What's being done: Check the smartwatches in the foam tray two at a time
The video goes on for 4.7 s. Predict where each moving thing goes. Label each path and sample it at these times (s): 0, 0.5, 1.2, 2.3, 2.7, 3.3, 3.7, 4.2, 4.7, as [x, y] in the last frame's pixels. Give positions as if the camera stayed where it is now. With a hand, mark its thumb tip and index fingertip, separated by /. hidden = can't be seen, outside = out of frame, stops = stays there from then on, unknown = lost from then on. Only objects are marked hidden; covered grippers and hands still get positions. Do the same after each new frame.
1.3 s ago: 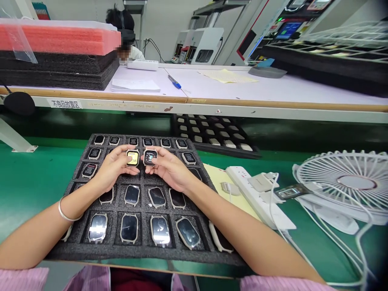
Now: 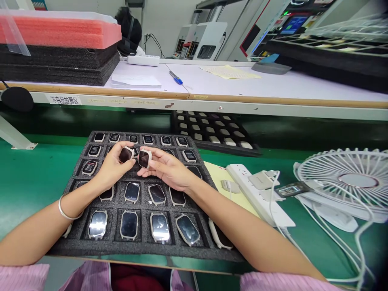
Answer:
smartwatch with yellow watch face: [126, 154] [126, 155] [126, 156] [126, 156] [127, 156] [127, 156] [127, 156] [133, 154] [135, 158]

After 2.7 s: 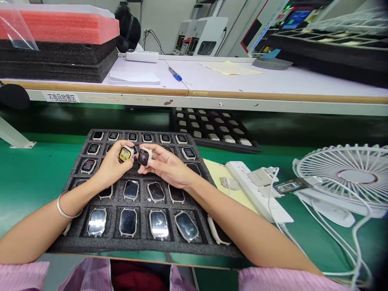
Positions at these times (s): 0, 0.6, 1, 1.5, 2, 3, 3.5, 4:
smartwatch with yellow watch face: [125, 154] [126, 154] [126, 154] [132, 152] [134, 156] [135, 155] [135, 159] [135, 159]
left hand: [133, 161]/[132, 147] [134, 161]/[133, 147] [135, 160]/[134, 147] [131, 152]/[132, 139] [134, 160]/[134, 149] [137, 162]/[134, 149] [134, 155]/[136, 151] [135, 159]/[136, 151]
right hand: [147, 162]/[141, 148] [147, 163]/[140, 150] [147, 163]/[140, 150] [149, 156]/[146, 146] [148, 162]/[144, 148] [147, 164]/[145, 148] [148, 154]/[145, 150] [146, 162]/[145, 150]

